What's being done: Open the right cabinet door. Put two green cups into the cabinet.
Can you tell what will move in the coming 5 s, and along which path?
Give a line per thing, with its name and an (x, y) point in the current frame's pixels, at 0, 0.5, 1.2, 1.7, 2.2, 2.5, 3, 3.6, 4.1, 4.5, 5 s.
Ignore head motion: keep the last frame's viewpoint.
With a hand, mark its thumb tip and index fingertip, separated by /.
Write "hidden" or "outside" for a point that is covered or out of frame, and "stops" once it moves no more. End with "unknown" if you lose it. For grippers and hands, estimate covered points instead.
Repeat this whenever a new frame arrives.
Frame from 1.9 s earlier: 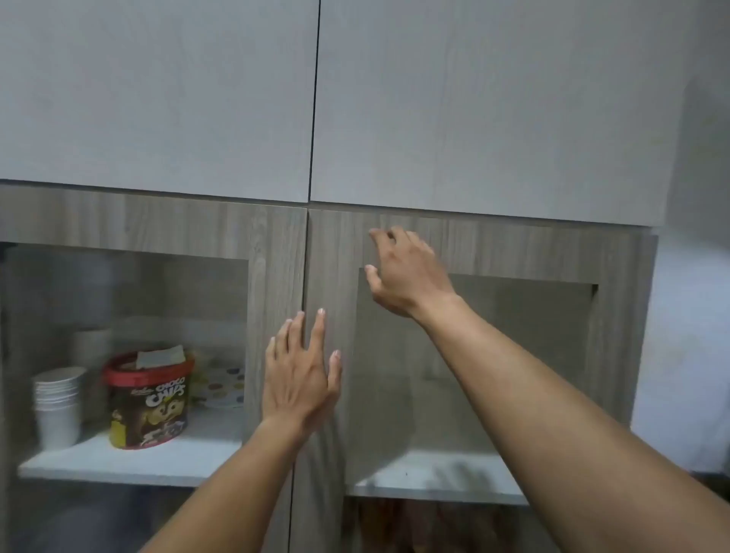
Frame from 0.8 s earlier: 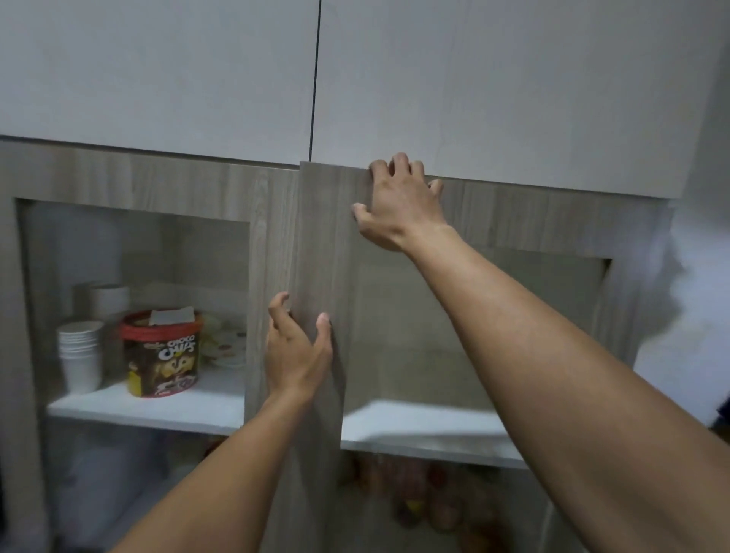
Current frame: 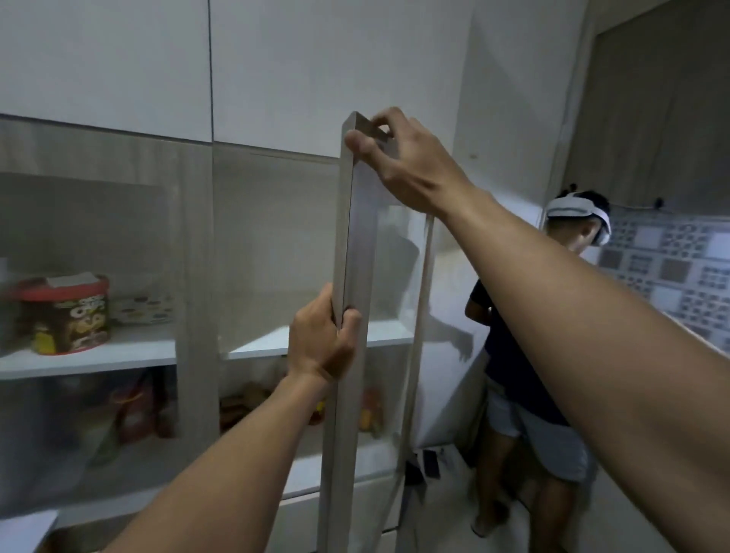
wood-framed glass cabinet door: (382, 359) (461, 395) (511, 374) (521, 367) stops
left hand: (348, 307)/(346, 307) (552, 347)/(512, 293) (729, 345)/(667, 268) outside/(696, 266) (678, 299)/(654, 260) (543, 282)/(527, 247) (277, 300)/(258, 267) outside outside outside outside
right hand: (350, 132)/(369, 131) (552, 154)/(564, 131) outside outside (725, 210)/(722, 162) (593, 228)/(593, 184) (318, 271)/(327, 227) (45, 344)/(53, 299) outside outside outside

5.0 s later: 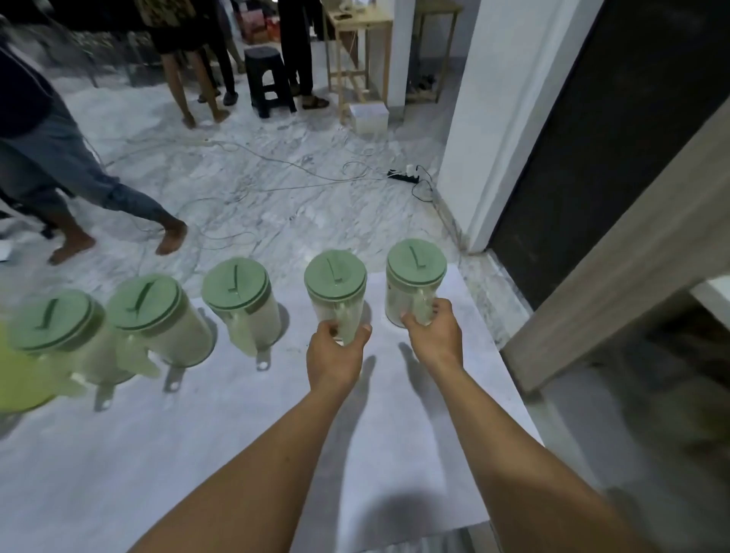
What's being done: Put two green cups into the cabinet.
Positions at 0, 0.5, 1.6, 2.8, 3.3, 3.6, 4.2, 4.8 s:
translucent cup with green lid: (414, 282) (412, 285) (703, 509) hidden hidden hidden hidden hidden
translucent cup with green lid: (336, 293) (337, 293) (396, 403) hidden hidden hidden hidden hidden
left hand: (367, 325)/(342, 324) (354, 309)/(349, 314) (426, 417)/(390, 473) unknown
right hand: (404, 313)/(428, 301) (403, 304)/(404, 306) outside unknown

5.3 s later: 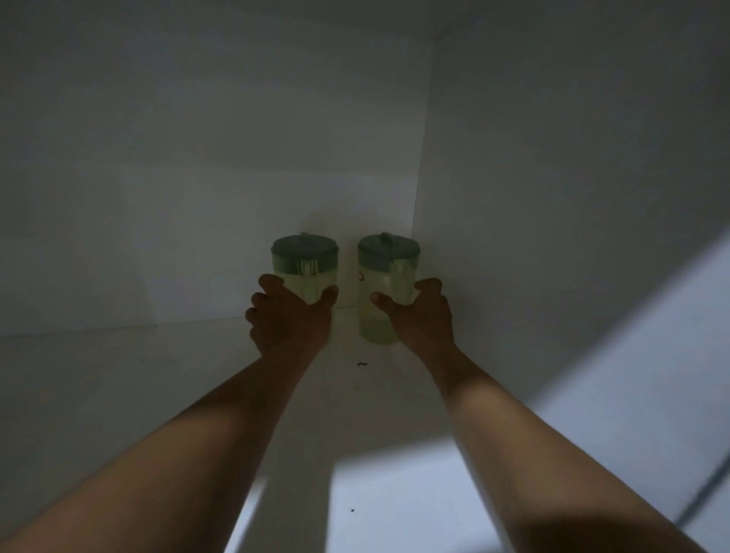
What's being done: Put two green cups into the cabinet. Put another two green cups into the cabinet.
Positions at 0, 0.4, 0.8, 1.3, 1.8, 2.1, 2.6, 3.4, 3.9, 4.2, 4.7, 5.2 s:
left hand: (334, 287)/(280, 286) (337, 276)/(268, 229) unknown
right hand: (371, 292)/(412, 288) (416, 307)/(457, 267) (339, 385)/(466, 282) unknown

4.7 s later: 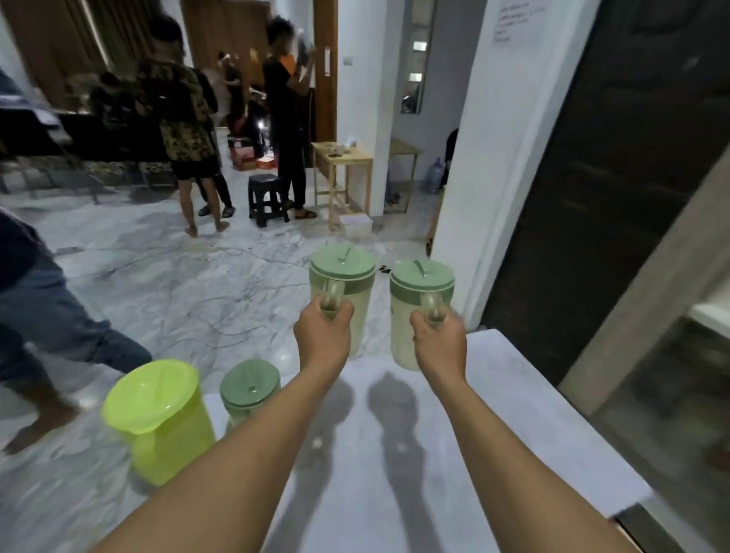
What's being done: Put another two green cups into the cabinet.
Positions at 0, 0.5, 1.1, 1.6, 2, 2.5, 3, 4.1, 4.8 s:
translucent cup with green lid: (420, 312) outside hidden hidden hidden hidden hidden hidden hidden
translucent cup with green lid: (341, 299) (519, 269) hidden hidden hidden hidden hidden outside outside
left hand: (346, 302)/(343, 316) (536, 257)/(530, 271) unknown
right hand: (417, 315)/(421, 326) outside/(725, 338) unknown

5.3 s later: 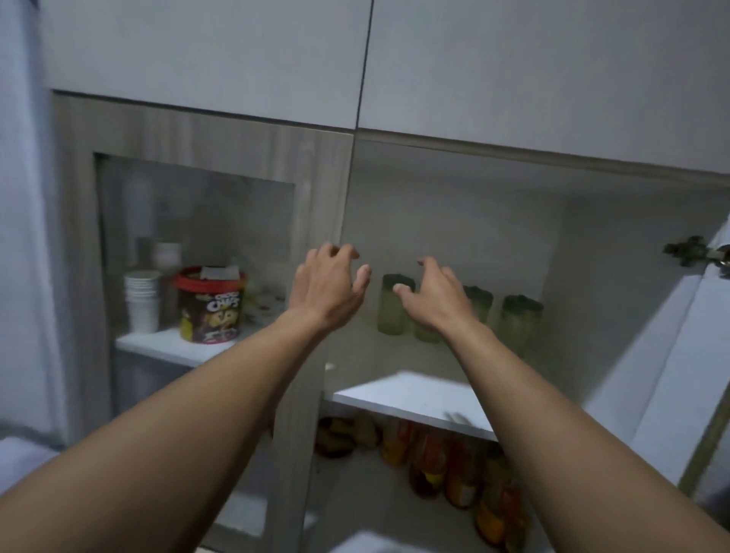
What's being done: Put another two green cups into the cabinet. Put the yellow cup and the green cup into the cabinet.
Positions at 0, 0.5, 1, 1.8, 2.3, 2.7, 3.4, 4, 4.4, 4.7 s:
left hand: (369, 264)/(356, 254) outside outside unknown
right hand: (397, 283)/(423, 263) (102, 318)/(154, 283) outside unknown

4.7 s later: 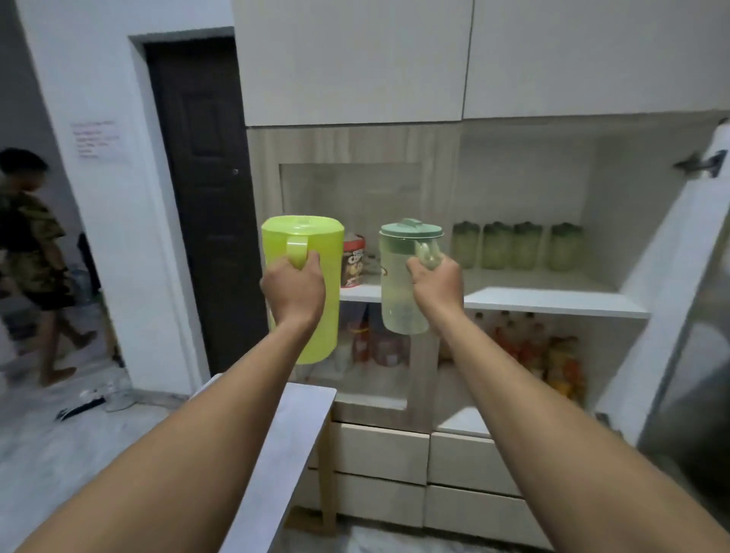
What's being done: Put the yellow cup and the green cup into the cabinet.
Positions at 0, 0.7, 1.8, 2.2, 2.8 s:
translucent cup with green lid: (409, 276) (623, 250) (595, 248) (585, 249) (580, 248)
large yellow lidded cup: (303, 287) (534, 251) (534, 239) (544, 239) (545, 237)
left hand: (311, 248)/(312, 278) (539, 215)/(540, 239) (538, 219)/(537, 234) (543, 229)/(545, 240) (548, 229)/(544, 242)
right hand: (411, 258)/(411, 263) (626, 231)/(622, 239) (598, 237)/(597, 237) (586, 246)/(586, 248) (572, 247)/(576, 253)

